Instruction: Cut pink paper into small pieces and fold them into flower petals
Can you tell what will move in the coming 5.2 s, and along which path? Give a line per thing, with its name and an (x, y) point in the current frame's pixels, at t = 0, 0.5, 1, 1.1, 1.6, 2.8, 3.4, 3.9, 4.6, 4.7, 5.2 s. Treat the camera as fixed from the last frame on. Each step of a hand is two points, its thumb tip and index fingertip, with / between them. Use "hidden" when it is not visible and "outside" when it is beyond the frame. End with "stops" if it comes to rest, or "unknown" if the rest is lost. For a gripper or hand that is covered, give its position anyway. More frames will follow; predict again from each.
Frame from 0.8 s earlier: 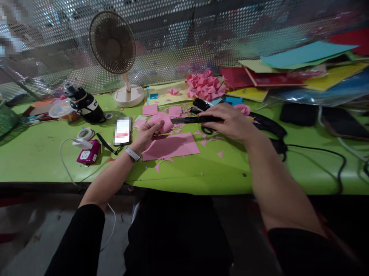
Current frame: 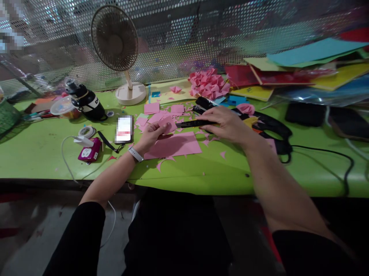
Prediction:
black and yellow utility knife: (201, 123) (200, 123) (196, 125) (195, 126) (188, 134) (181, 143) stops
small pink paper square: (165, 123) (163, 122) (163, 122) (162, 122) (161, 121) (179, 108) hidden hidden hidden hidden hidden
small pink paper square: hidden hidden hidden hidden hidden hidden (155, 125) (170, 118) (164, 121) (162, 119) (169, 118)
left hand: (168, 124)/(169, 127) (167, 122)/(163, 131) (166, 121)/(164, 129) (166, 121)/(164, 129) (165, 120)/(161, 127) (182, 138)/(178, 143) (182, 144)/(181, 148) (177, 133)/(176, 137) (163, 118)/(162, 118) (161, 118)/(160, 119) (165, 122)/(166, 122)
right hand: (202, 126)/(191, 121) (201, 127)/(191, 122) (199, 129)/(189, 124) (199, 129)/(188, 124) (194, 136)/(186, 133) (177, 104)/(183, 105) (165, 123)/(155, 122) (170, 119)/(163, 119) (176, 125)/(163, 119) (175, 125)/(163, 118) (172, 126)/(173, 126)

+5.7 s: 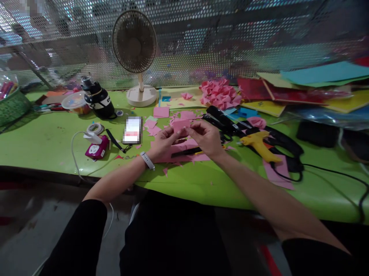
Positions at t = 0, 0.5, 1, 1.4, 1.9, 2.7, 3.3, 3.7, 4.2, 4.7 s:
small pink paper square: (181, 126) (182, 127) (183, 128) (184, 129) (183, 127) (181, 128) (186, 129) (183, 130) (177, 126) (173, 124)
left hand: (184, 130)/(184, 132) (184, 130)/(183, 134) (186, 131)/(183, 136) (186, 133)/(185, 136) (187, 134)/(186, 137) (187, 136)/(186, 138) (182, 131)/(181, 134) (184, 131)/(180, 135) (178, 127)/(173, 127) (176, 125)/(173, 128)
right hand: (184, 129)/(188, 131) (184, 129)/(189, 132) (187, 125)/(189, 128) (188, 125)/(190, 129) (184, 128)/(193, 134) (184, 131)/(190, 137) (191, 125)/(198, 133) (184, 139)/(192, 141) (201, 148)/(199, 141) (205, 155)/(201, 149)

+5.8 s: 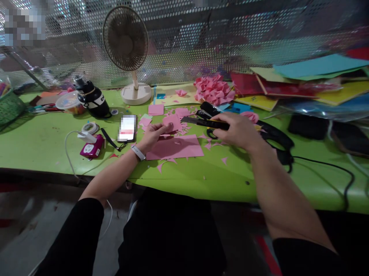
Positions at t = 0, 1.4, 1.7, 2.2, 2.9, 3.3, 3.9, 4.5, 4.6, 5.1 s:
black and yellow utility knife: (209, 123) (202, 130) (199, 131) (192, 139) (189, 143) stops
small pink paper square: (171, 123) (172, 124) (172, 124) (171, 123) (176, 129) (184, 109) stops
narrow pink paper strip: hidden hidden hidden hidden hidden (160, 135) (160, 137) (168, 128) (170, 132) (168, 131)
left hand: (171, 124)/(171, 129) (172, 124)/(171, 128) (171, 124)/(171, 130) (170, 124)/(170, 128) (180, 132)/(180, 141) (189, 153)/(178, 160) (191, 165)/(176, 168) (175, 130)/(173, 126) (178, 137)/(176, 135) (174, 128)/(173, 127)
right hand: (214, 131)/(207, 125) (205, 134)/(199, 128) (202, 135)/(195, 129) (198, 142)/(189, 137) (180, 124)/(185, 128) (179, 105)/(189, 109) (167, 139)/(169, 135) (179, 129)/(179, 130) (182, 132)/(179, 133) (202, 136)/(203, 138)

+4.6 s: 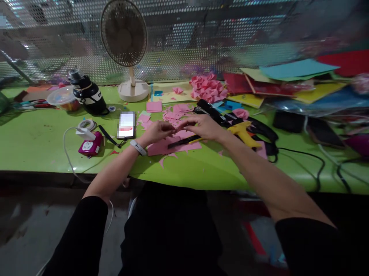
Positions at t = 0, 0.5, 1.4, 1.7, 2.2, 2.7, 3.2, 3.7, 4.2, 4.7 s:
narrow pink paper strip: (175, 126) (173, 126) (188, 133) (187, 130) (177, 125) (173, 122) (169, 115) stops
left hand: (179, 132)/(176, 131) (175, 123)/(173, 123) (184, 137)/(181, 138) (182, 135)/(177, 138) (177, 124)/(173, 129) (176, 121)/(171, 126) (173, 120)/(169, 126) stops
right hand: (182, 128)/(179, 129) (202, 131)/(202, 133) (180, 132)/(180, 135) (193, 120)/(191, 124) (210, 125)/(212, 126) (204, 123)/(206, 121) (188, 98)/(187, 92) (187, 97)/(182, 97) (199, 110)/(199, 103) (186, 97)/(192, 92)

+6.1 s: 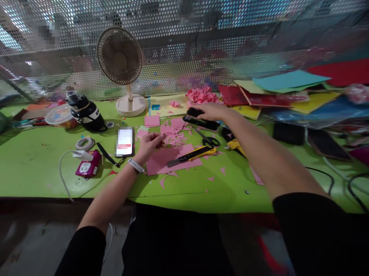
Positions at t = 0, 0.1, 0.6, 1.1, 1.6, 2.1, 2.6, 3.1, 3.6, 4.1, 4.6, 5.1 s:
black-handled scissors: (206, 139) (206, 139) (208, 141) (208, 142) (218, 145) (200, 144) (188, 149) (186, 151) (186, 152) stops
black stapler: (202, 120) (192, 119) (186, 125) stops
narrow pink paper strip: (164, 136) (164, 137) (166, 139) (166, 140) (169, 141) (169, 140) (170, 139) (173, 142) stops
left hand: (168, 134)/(163, 139) (169, 135)/(164, 140) (170, 136)/(167, 141) (169, 137)/(167, 142) (170, 139)/(168, 142) (169, 137)/(167, 140) (169, 136)/(166, 140) (172, 140)/(170, 143) stops
right hand: (196, 118)/(188, 108) (188, 118)/(180, 109) (209, 137)/(212, 136) (212, 146)/(218, 146) (221, 143)/(228, 145) (198, 150)/(199, 148) (182, 159)/(186, 158) stops

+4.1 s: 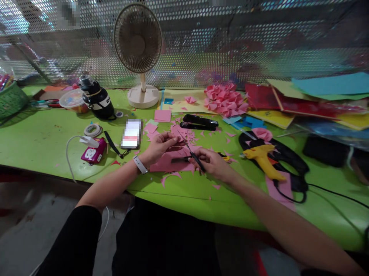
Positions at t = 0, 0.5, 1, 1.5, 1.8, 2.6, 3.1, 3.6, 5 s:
left hand: (180, 138)/(178, 141) (180, 138)/(177, 140) (181, 140)/(179, 142) (183, 141)/(180, 144) (183, 142)/(181, 144) (179, 136)/(175, 139) (179, 136)/(175, 140) (179, 137)/(176, 140) (178, 138)/(183, 132)

